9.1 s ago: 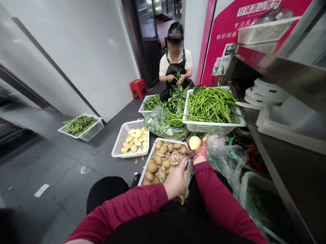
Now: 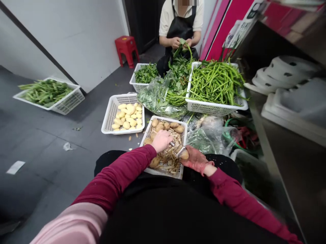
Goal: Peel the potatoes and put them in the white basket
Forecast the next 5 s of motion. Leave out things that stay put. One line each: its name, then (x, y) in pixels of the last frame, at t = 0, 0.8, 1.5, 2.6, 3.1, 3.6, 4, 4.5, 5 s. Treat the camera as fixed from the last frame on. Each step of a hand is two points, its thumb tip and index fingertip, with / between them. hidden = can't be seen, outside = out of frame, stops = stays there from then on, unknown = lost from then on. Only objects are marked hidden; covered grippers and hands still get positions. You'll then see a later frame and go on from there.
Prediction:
metal vegetable peeler: (179, 150) (171, 135) (179, 144) (183, 150) (186, 131) (189, 125) (190, 153) (191, 138) (190, 128)
oblong potato: hidden (188, 149) (187, 152) (195, 128) (194, 128) (195, 128) (197, 126) stops
left hand: (169, 140)/(169, 141) (168, 128)/(166, 131) (169, 130)/(169, 132) (184, 153)/(183, 141) (188, 141)/(188, 131) (189, 135)/(189, 127) (189, 151)/(189, 141) (191, 143)/(190, 133) (193, 136)/(193, 129)

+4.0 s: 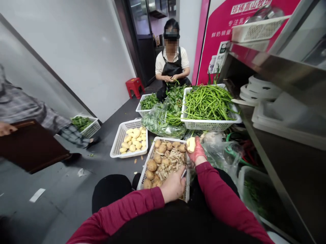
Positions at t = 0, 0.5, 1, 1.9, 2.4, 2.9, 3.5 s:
metal vegetable peeler: (184, 172) (183, 157) (180, 147) (183, 156) (183, 145) (180, 141) (187, 138)
left hand: (182, 170)/(183, 160) (183, 162)/(183, 151) (182, 155)/(184, 147) (183, 159)/(184, 152) (184, 159)/(184, 151) (182, 150)/(183, 144) (185, 148)/(185, 142)

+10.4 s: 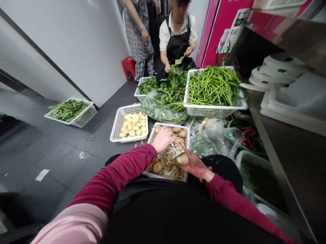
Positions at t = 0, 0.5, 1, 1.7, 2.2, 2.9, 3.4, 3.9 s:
metal vegetable peeler: (177, 152) (171, 144) (176, 145) (171, 143) (180, 147) (177, 145) (176, 144) (180, 155)
oval potato: (182, 158) (179, 160) (182, 153) (182, 160) (188, 151) (184, 156) (187, 147) (192, 135)
left hand: (169, 136)/(169, 138) (169, 133)/(168, 136) (170, 134)/(170, 137) (171, 135)/(170, 137) (170, 136)/(171, 137) (168, 137)/(169, 138) (174, 152)/(176, 141) (178, 159)/(180, 147)
right hand: (177, 161)/(176, 154) (177, 166)/(175, 153) (182, 163)/(176, 153) (180, 167)/(179, 151) (184, 159)/(184, 147) (182, 167)/(180, 151) (195, 136)/(185, 140) (198, 128)/(189, 130)

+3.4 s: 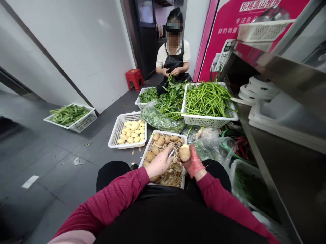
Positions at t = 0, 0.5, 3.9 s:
metal vegetable peeler: (174, 150) (178, 161) (174, 136)
oval potato: (184, 153) (189, 142) (181, 143)
left hand: (172, 157)/(174, 147) (176, 164)/(178, 153) (172, 144)/(174, 135)
right hand: (192, 143)/(183, 147) (194, 136)/(187, 137) (186, 132)/(179, 136)

